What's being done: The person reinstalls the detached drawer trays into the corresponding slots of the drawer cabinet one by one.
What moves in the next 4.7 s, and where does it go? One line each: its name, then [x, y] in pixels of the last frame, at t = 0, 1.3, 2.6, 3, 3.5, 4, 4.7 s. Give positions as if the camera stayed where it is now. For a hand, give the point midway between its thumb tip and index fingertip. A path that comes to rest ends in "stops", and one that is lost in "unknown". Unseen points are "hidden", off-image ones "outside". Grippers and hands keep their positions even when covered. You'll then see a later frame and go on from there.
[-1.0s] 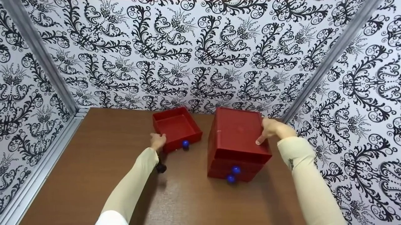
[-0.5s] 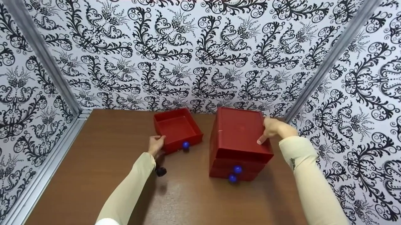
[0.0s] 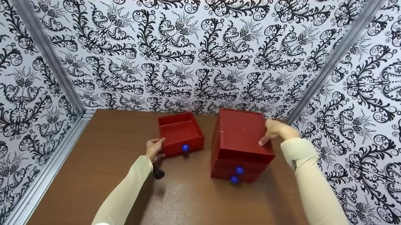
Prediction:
red drawer tray with blue knob: [181, 134] [165, 154] [173, 174] [178, 184] [187, 192] [198, 195] [221, 200]
left hand: [163, 142] [140, 160] [144, 176] [148, 180] [155, 184] [166, 184] [190, 183]

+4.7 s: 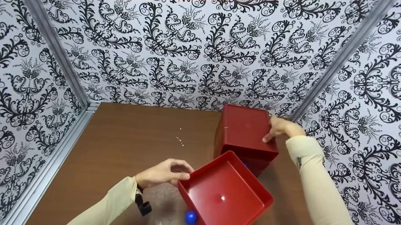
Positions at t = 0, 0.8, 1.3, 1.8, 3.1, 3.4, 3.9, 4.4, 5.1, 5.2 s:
red drawer tray with blue knob: [224, 194] [230, 187] [236, 185] [244, 182] [252, 169] [252, 169] [251, 167] [251, 163] [250, 155] [250, 155]
left hand: [193, 177] [198, 175] [205, 178] [213, 178] [228, 170] [230, 169] [230, 169] [230, 159] [232, 147] [232, 146]

